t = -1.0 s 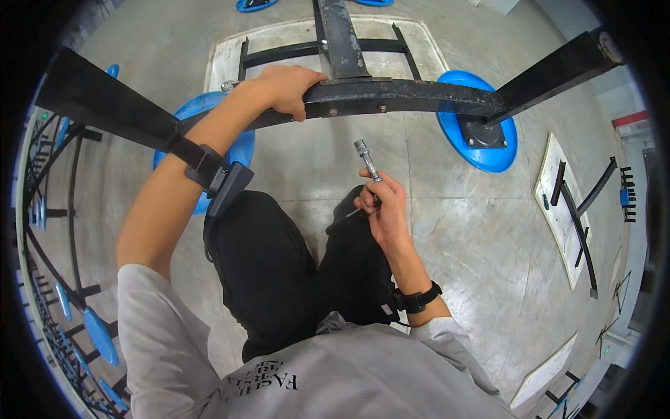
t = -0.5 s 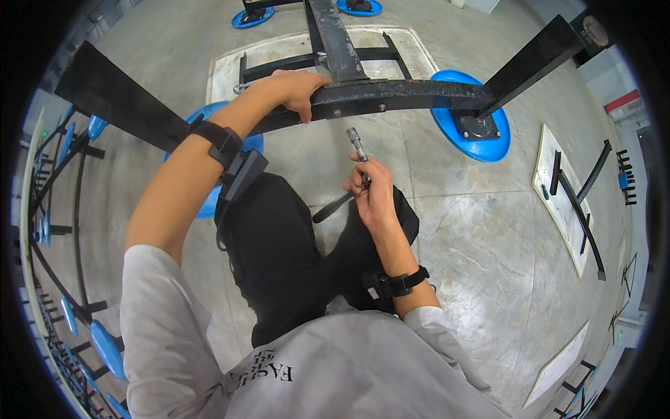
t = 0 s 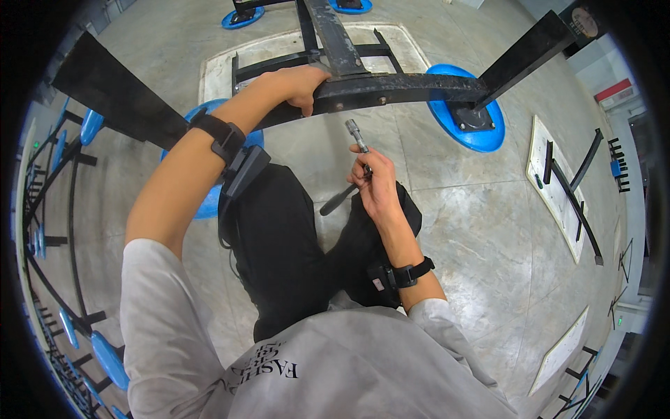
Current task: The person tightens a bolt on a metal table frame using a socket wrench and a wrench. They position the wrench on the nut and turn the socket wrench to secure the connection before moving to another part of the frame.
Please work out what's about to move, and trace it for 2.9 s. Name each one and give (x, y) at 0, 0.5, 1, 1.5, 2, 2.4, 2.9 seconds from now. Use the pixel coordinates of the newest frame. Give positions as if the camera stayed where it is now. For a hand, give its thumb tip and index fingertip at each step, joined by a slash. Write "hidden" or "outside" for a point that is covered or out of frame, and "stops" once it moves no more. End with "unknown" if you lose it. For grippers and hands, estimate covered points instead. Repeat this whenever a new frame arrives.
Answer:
ratchet socket wrench with black handle: (364, 162) (355, 148) (348, 149) (350, 144) (357, 145) (352, 140) (348, 141)
right hand: (362, 156)/(352, 149) (351, 140)/(341, 135) (344, 144)/(337, 134) (340, 146)/(335, 140) (346, 145)/(344, 145) (351, 146)/(355, 141) (346, 148)/(353, 143)

